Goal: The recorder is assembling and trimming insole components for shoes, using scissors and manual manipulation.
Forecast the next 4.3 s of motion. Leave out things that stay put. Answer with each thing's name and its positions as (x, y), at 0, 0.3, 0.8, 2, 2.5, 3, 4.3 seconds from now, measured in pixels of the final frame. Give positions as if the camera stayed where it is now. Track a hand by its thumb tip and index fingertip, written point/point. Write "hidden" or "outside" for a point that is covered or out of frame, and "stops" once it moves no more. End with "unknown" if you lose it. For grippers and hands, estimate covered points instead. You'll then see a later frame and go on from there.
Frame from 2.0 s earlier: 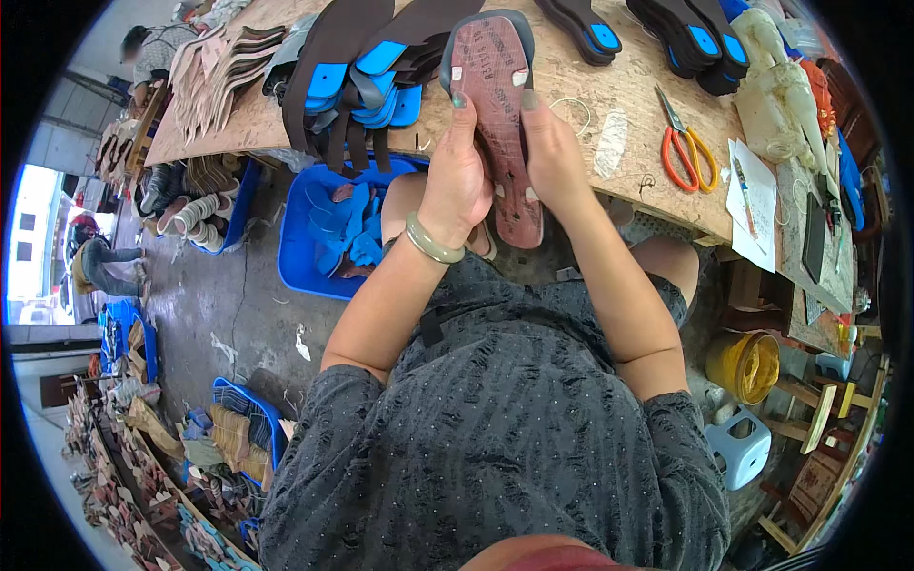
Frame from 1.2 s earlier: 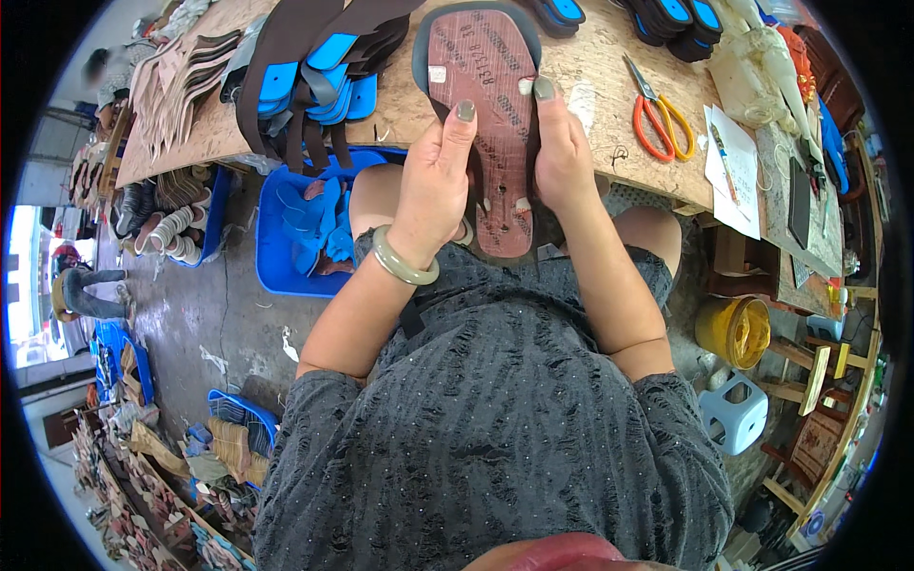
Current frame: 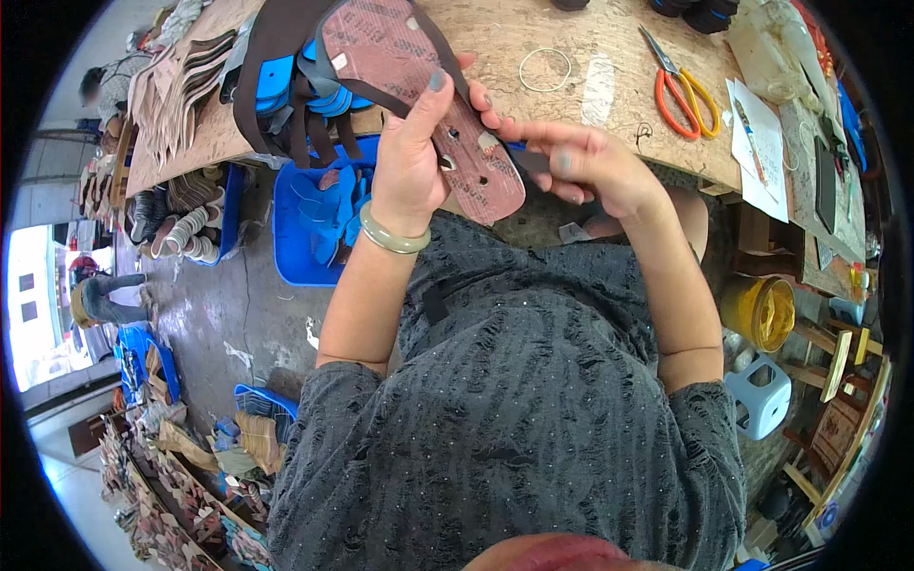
brown insole with pink underside and blue heel: (426, 107) (393, 97) (358, 114) (492, 132) (465, 171) (499, 170) (494, 176)
left hand: (434, 78)/(467, 62) (408, 84)/(443, 51) (351, 102)/(389, 39) (514, 143)/(508, 120) (536, 141)/(533, 131) (540, 121)/(546, 123) (477, 95)/(510, 84)
right hand: (542, 159)/(504, 136) (535, 86)/(509, 81) (526, 145)/(504, 140) (510, 115)/(498, 96) (593, 56)/(584, 43) (567, 77)/(563, 57) (541, 118)/(520, 103)

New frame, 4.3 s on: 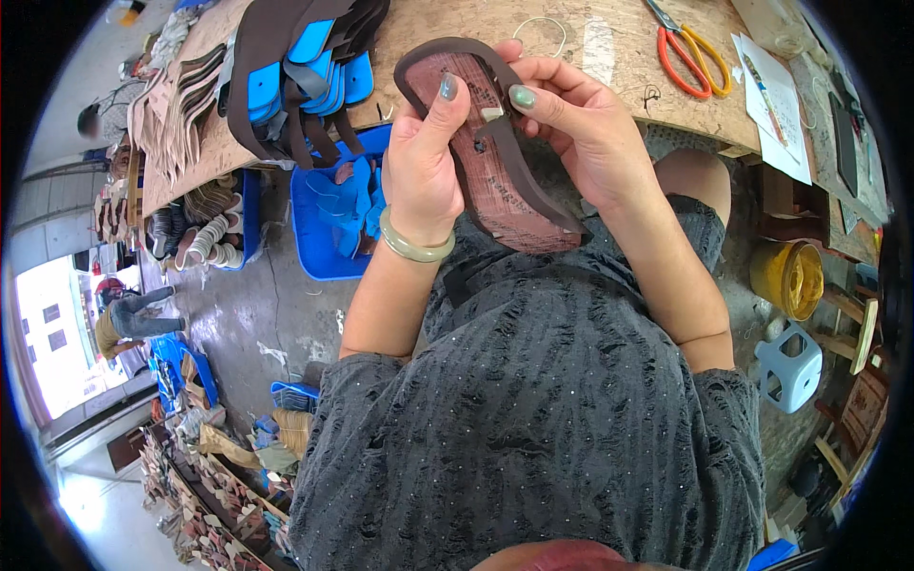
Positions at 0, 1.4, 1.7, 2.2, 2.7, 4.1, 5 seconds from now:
brown insole with pink underside and blue heel: (488, 157) (502, 134) (496, 156) (487, 167) (488, 164) (502, 149) (479, 135)
scissors with orange and yellow handles: (684, 44) (684, 44) (684, 44) (684, 44) (684, 44) (686, 36) (592, 222)
left hand: (455, 75)/(491, 58) (515, 159)/(512, 131) (534, 175)/(533, 149) (502, 109)/(524, 98) (440, 88)/(502, 74) (491, 85)/(494, 73) (521, 125)/(480, 113)
right hand: (530, 90)/(507, 77) (540, 137)/(517, 104) (575, 93)/(558, 90) (555, 86)/(542, 75) (529, 108)/(517, 90) (685, 47)/(689, 14) (586, 322)/(576, 176)

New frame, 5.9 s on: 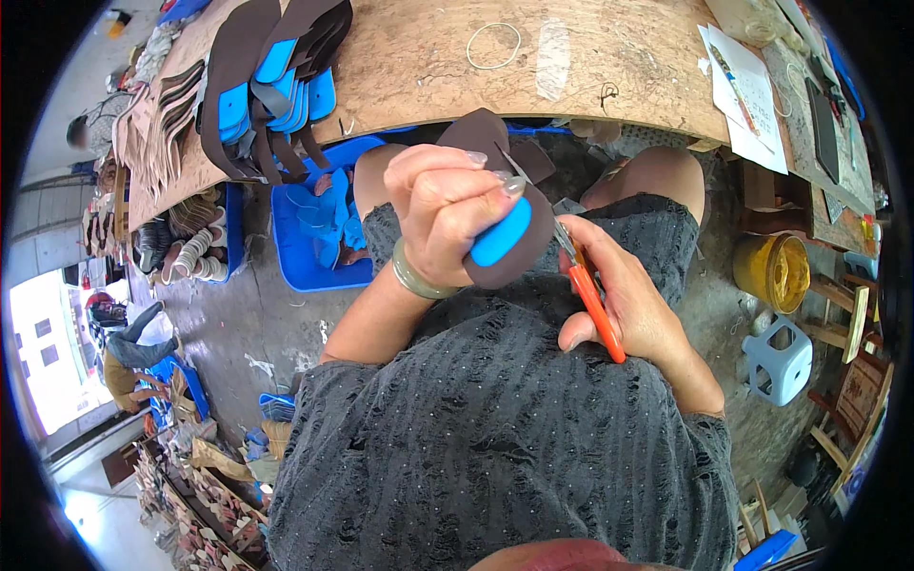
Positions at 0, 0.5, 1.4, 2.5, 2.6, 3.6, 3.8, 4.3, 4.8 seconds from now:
brown insole with pink underside and blue heel: (507, 193) (449, 170) (427, 146) (426, 167) (425, 167) (458, 172) (456, 182) (467, 169) (489, 129)
scissors with orange and yellow handles: (571, 257) (600, 240) (655, 39) stops
left hand: (527, 199)/(505, 202) (498, 183)/(474, 156) (420, 100)/(426, 96) (390, 126)/(402, 110) (390, 127)/(402, 109) (433, 113)/(465, 104) (416, 113)/(460, 106) (445, 82)/(459, 94) (462, 119)/(505, 107)
right hand: (555, 360)/(559, 221) (578, 302)/(587, 217) (457, 147)/(466, 116) (472, 150)/(467, 139) (471, 153)/(466, 138) (462, 176)/(460, 166) (482, 177)/(464, 184) (494, 179)/(498, 191) (506, 113)/(482, 117)

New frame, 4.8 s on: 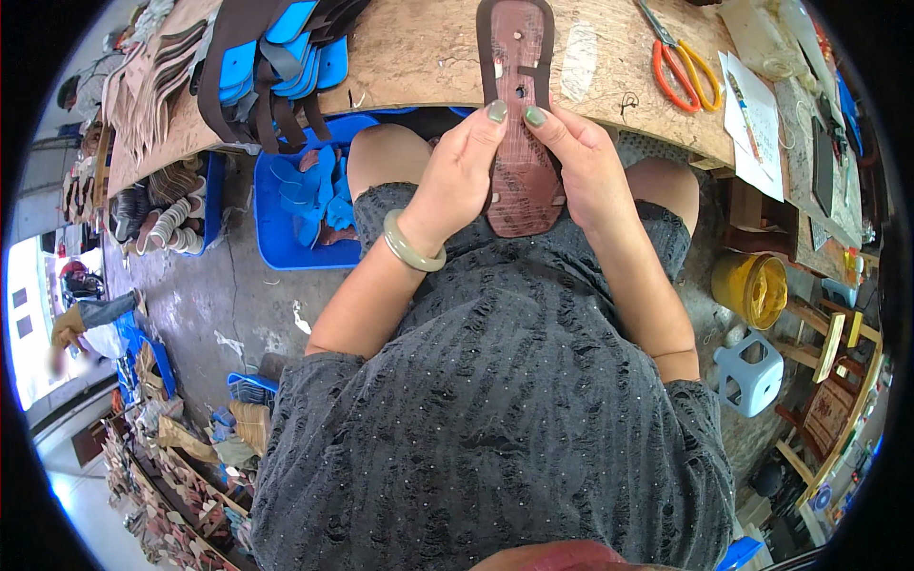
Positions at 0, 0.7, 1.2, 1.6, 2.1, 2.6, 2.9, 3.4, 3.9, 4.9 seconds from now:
brown insole with pink underside and blue heel: (518, 121) (494, 93) (473, 85) outside outside outside hidden hidden hidden hidden
brown insole with pink underside and blue heel: (307, 9) (307, 9) (307, 9) (307, 9) outside (464, 10) (519, 70) (529, 82) (500, 74) (548, 88)
left hand: (493, 107)/(532, 101) (465, 67)/(531, 73) (446, 38)/(433, 24) outside outside (429, 48)/(471, 48) (499, 90)/(515, 73) (524, 108)/(532, 85) (483, 83)/(492, 60) (530, 109)/(527, 100)
right hand: (537, 108)/(508, 107) (563, 123)/(557, 96) (531, 166)/(530, 118) outside outside (502, 33)/(487, 19) (552, 99)/(534, 71) (571, 101)/(547, 71) (511, 155)/(511, 106) (535, 83)/(521, 63)

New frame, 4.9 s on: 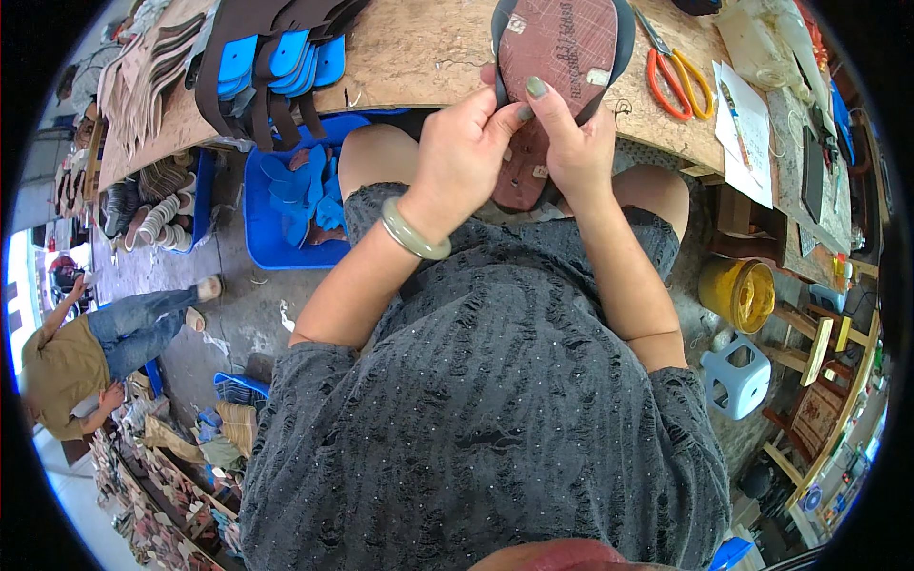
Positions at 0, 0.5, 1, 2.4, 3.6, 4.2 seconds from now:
brown insole with pink underside and blue heel: (547, 93) (581, 89) (545, 123) (479, 107) (501, 103) (435, 111)
left hand: (525, 113)/(523, 104) (541, 158)/(554, 112) (490, 54)/(545, 92) (463, 83)/(490, 66) (405, 82)/(487, 29) (276, 111)/(376, 4)
right hand: (532, 87)/(519, 67) (550, 79)/(537, 63) (608, 85)/(518, 87) (565, 103)/(519, 100) (552, 139)/(528, 124) (533, 174)/(517, 159)

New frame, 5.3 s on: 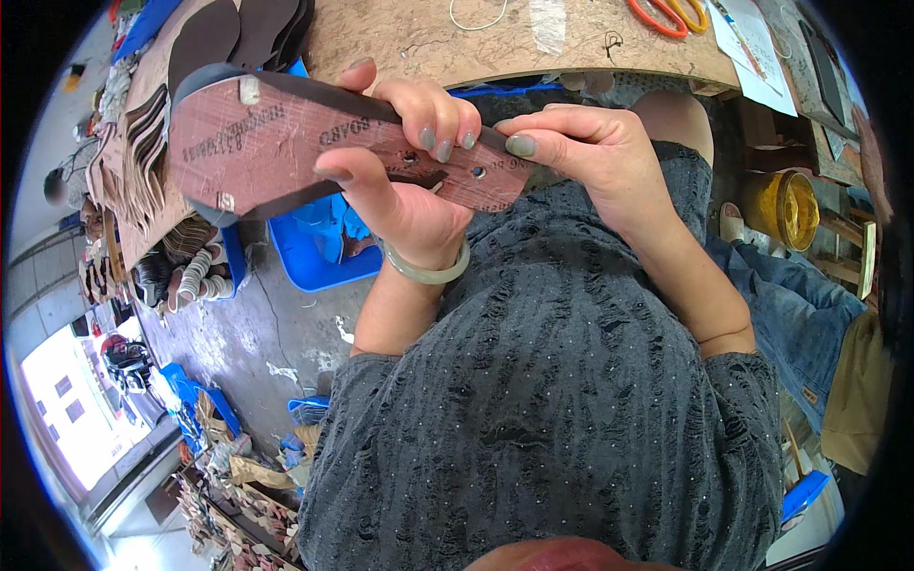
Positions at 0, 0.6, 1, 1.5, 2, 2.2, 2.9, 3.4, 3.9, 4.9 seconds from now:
brown insole with pink underside and blue heel: (350, 143) (499, 119) (477, 147) (502, 147) (502, 142) (491, 142) (487, 151) (493, 152) (467, 142) (488, 212)
scissors with orange and yellow handles: (664, 13) (664, 13) (664, 13) (664, 13) (664, 13) (664, 13) (664, 13) (664, 13) outside (577, 248)
left hand: (299, 188)/(360, 53) (497, 119)/(490, 74) (541, 134)/(544, 110) (542, 93)/(550, 92) (496, 73)/(533, 76) (450, 66)/(495, 54) (465, 86)/(498, 78) (491, 90)/(485, 73) (440, 85)/(440, 67) (519, 203)/(471, 203)
right hand: (522, 140)/(505, 129) (532, 111)/(521, 83) (577, 11)/(564, 1) (576, 23)/(576, 5) (544, 31)/(522, 16) (532, 68)/(512, 51) (512, 110)/(496, 97) (546, 76)/(513, 58) (653, 4)/outside (578, 352)/(554, 205)

